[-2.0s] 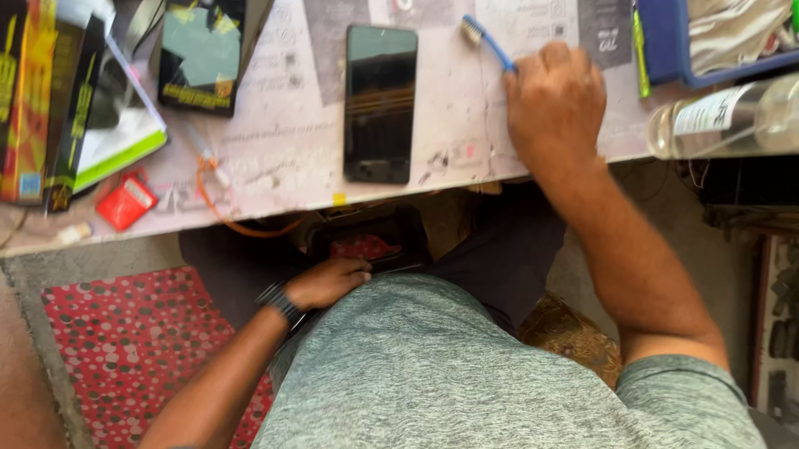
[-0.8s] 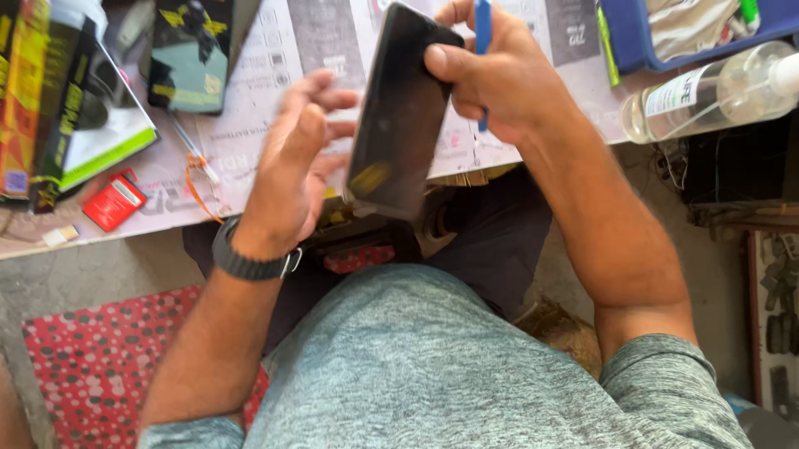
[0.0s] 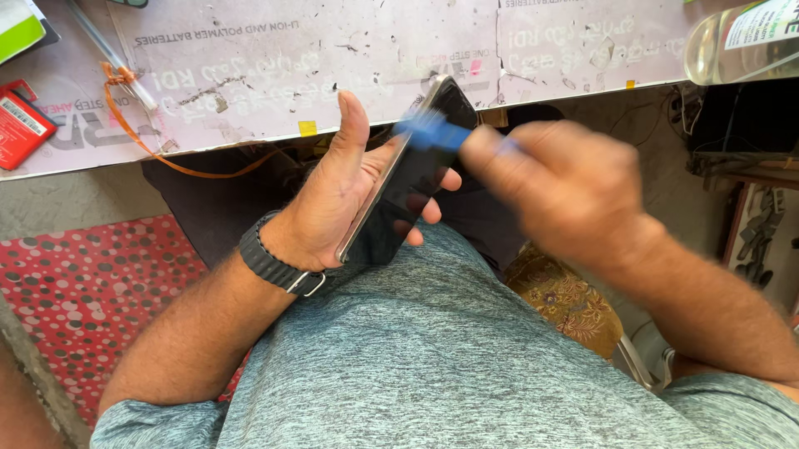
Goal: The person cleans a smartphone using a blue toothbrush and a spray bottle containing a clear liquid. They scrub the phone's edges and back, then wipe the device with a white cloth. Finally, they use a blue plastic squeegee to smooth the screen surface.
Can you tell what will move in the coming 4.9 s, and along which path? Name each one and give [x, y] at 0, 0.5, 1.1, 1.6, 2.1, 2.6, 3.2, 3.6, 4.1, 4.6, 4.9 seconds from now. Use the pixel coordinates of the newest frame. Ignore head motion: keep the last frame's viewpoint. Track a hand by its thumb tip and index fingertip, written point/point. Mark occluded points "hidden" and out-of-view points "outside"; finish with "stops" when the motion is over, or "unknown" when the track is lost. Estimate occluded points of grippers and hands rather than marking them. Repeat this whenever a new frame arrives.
black-screened smartphone: [406, 172] [409, 160] [393, 163] [399, 149] [407, 138] [405, 126] [406, 124] [393, 149] [389, 158] [373, 174] [351, 163]
blue toothbrush: [481, 141] [437, 193] [452, 151] [474, 118] [413, 212] [403, 229] [410, 214] [426, 196] [470, 106] [464, 152] [432, 171]
left hand: [336, 99]/[454, 164] [326, 91]/[456, 127] [346, 116]/[434, 157] [316, 82]/[443, 130] [380, 94]/[438, 121] [381, 83]/[427, 111] [302, 68]/[450, 91] [291, 95]/[441, 132] [351, 152]/[432, 142] [398, 225]/[420, 154] [396, 204]/[389, 112]
right hand: [478, 176]/[455, 155] [466, 178]/[443, 170] [483, 145]/[449, 126] [474, 156]/[445, 144] [437, 213]/[398, 208] [427, 224]/[395, 220] [431, 202]/[415, 192] [455, 178]/[436, 168] [479, 151]/[442, 134] [494, 168]/[476, 134] [465, 180]/[443, 153]

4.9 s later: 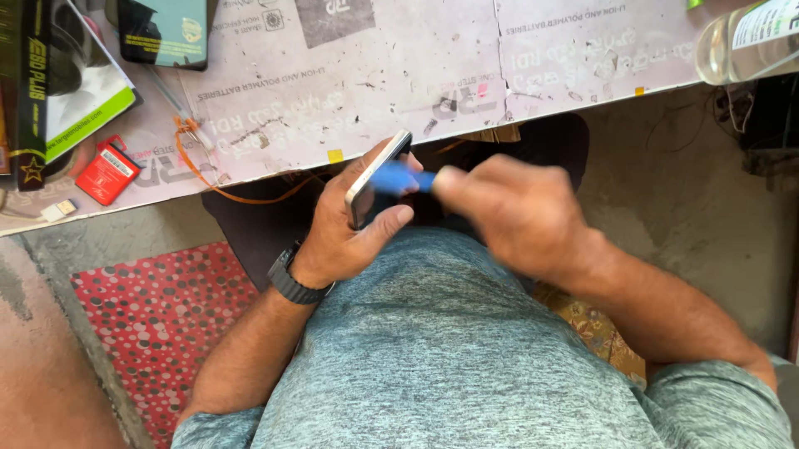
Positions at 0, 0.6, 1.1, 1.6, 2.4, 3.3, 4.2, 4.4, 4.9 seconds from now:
black-screened smartphone: [375, 187] [382, 206] [381, 214] [381, 213] [380, 201] [351, 206] [352, 210] [348, 153] [371, 70]
blue toothbrush: [439, 185] [446, 213] [446, 233] [470, 210] [451, 216] [443, 191] [427, 199] [433, 214] [456, 164]
left hand: [413, 217]/[401, 139] [393, 199]/[388, 148] [396, 211]/[386, 156] [393, 202]/[385, 155] [395, 201]/[384, 147] [353, 201]/[372, 155] [342, 192]/[375, 169] [341, 137]/[375, 128] [357, 21]/[384, 15]
right hand: [470, 191]/[447, 168] [475, 214]/[451, 196] [472, 231]/[447, 215] [489, 218]/[459, 205] [470, 229]/[440, 220] [474, 185]/[435, 183] [444, 201]/[418, 196] [457, 225]/[428, 225] [473, 172]/[453, 159]

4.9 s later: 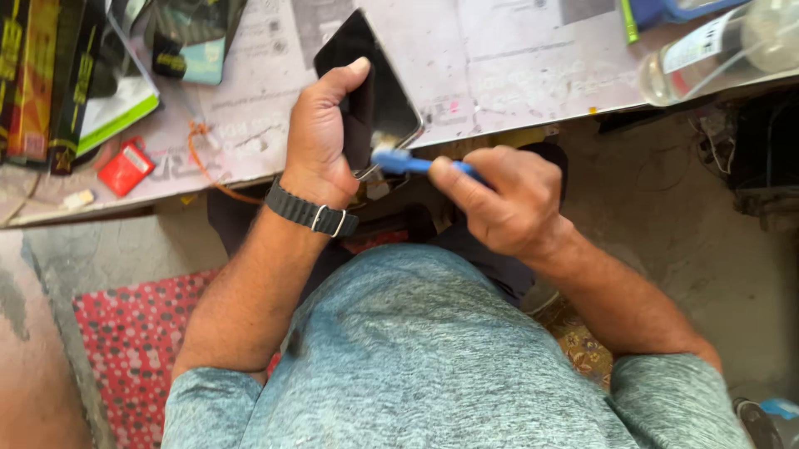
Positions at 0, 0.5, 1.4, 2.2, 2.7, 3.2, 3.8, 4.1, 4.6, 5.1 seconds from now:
black-screened smartphone: [371, 97] [397, 86] [349, 73] [445, 37] [445, 37] [445, 37] [391, 48] [366, 71] [388, 11] [384, 77]
blue toothbrush: [439, 167] [468, 152] [747, 100] [611, 75] [604, 50] [602, 42] [526, 136] [464, 118] [483, 31] [474, 81]
clear spray bottle: [718, 52] [718, 52] [657, 77] [555, 33] [553, 26] [548, 20] [568, 22] stops
left hand: [361, 62]/[383, 58] [385, 50]/[398, 36] [360, 75]/[299, 42] outside outside outside [394, 68]/outside [379, 85]/[318, 36] outside [404, 88]/[418, 6]
right hand: [455, 176]/[435, 161] [477, 161]/[465, 148] [657, 91]/[779, 64] [590, 93]/[634, 43] [575, 85]/[624, 22] [571, 84]/[630, 21] [516, 172]/[525, 127] [451, 144]/[467, 104] [419, 51]/[442, 9] [478, 94]/[472, 43]

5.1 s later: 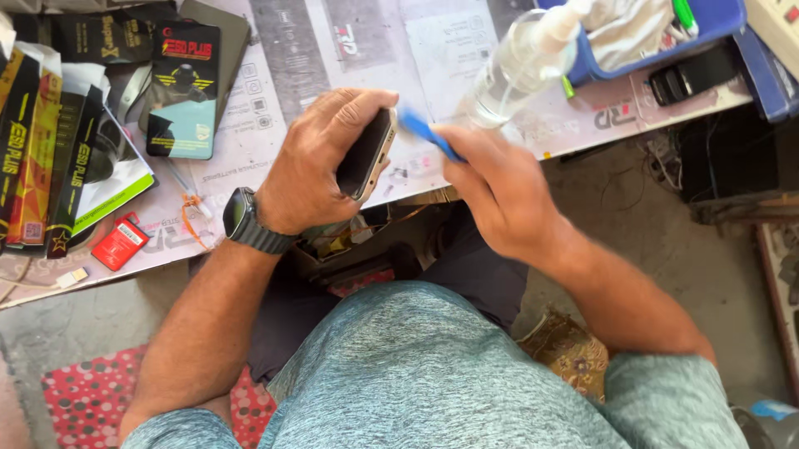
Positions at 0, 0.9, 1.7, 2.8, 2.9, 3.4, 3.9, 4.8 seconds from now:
black-screened smartphone: [367, 155] [374, 164] [378, 168] [379, 167] [380, 166] [378, 163] [384, 163] [382, 155]
blue toothbrush: [446, 148] [453, 158] [453, 169] [449, 167] [453, 162] [439, 172] [441, 187] [425, 161]
left hand: [384, 153]/[390, 92] [383, 176]/[400, 103] [384, 179]/[401, 110] [394, 174]/[405, 105] [385, 178]/[405, 109] [396, 169]/[405, 103] [400, 176]/[409, 104] [409, 173]/[407, 100]
right hand: [450, 158]/[441, 118] [463, 172]/[437, 151] [458, 170]/[441, 150] [458, 170]/[443, 152] [457, 177]/[439, 160] [448, 187]/[428, 169] [449, 184]/[430, 169] [426, 180]/[424, 149]

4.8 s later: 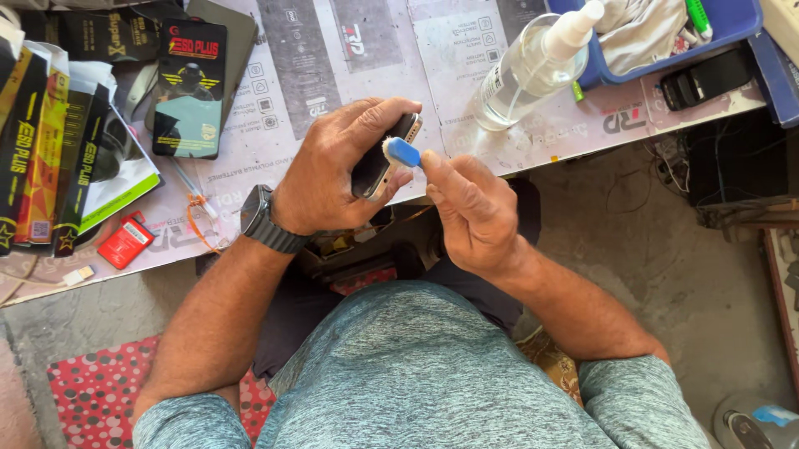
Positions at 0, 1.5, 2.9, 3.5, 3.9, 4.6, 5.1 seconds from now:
blue toothbrush: [428, 163] [429, 163] [431, 167] [449, 176] [451, 172] [452, 172] [450, 162]
right hand: [429, 182]/[428, 152] [437, 181]/[426, 158] [441, 178]/[432, 156] [462, 184]/[445, 163] [458, 184]/[440, 164] [463, 185]/[444, 163] [464, 174]/[446, 155]

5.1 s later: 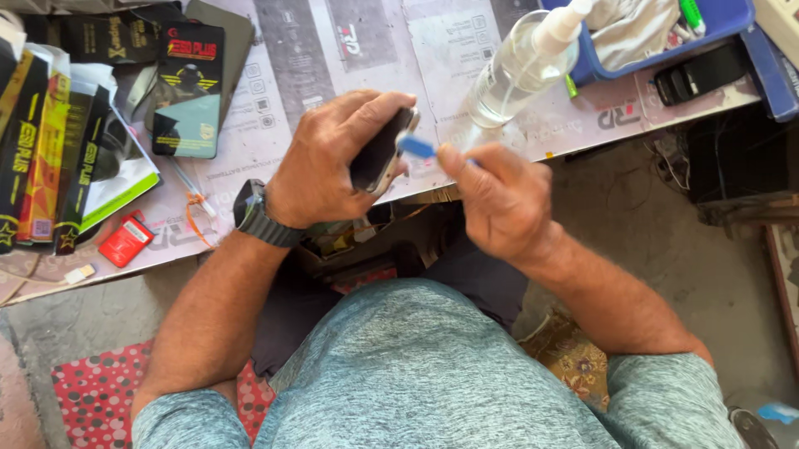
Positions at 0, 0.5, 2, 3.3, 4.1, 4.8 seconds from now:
black-screened smartphone: [382, 151] [383, 160] [387, 158] [357, 192] [350, 162] [346, 188]
blue toothbrush: [449, 155] [455, 148] [445, 191] [446, 119] [368, 205] [420, 106]
left hand: [407, 164]/[409, 97] [409, 171]/[411, 105] [398, 169]/[408, 103] [293, 112]/[401, 137] [313, 107]/[379, 138] [369, 188]/[386, 143]
right hand: [463, 167]/[444, 147] [462, 162]/[447, 136] [457, 195]/[431, 178] [420, 148]/[406, 111] [392, 181]/[355, 170] [439, 123]/[418, 109]

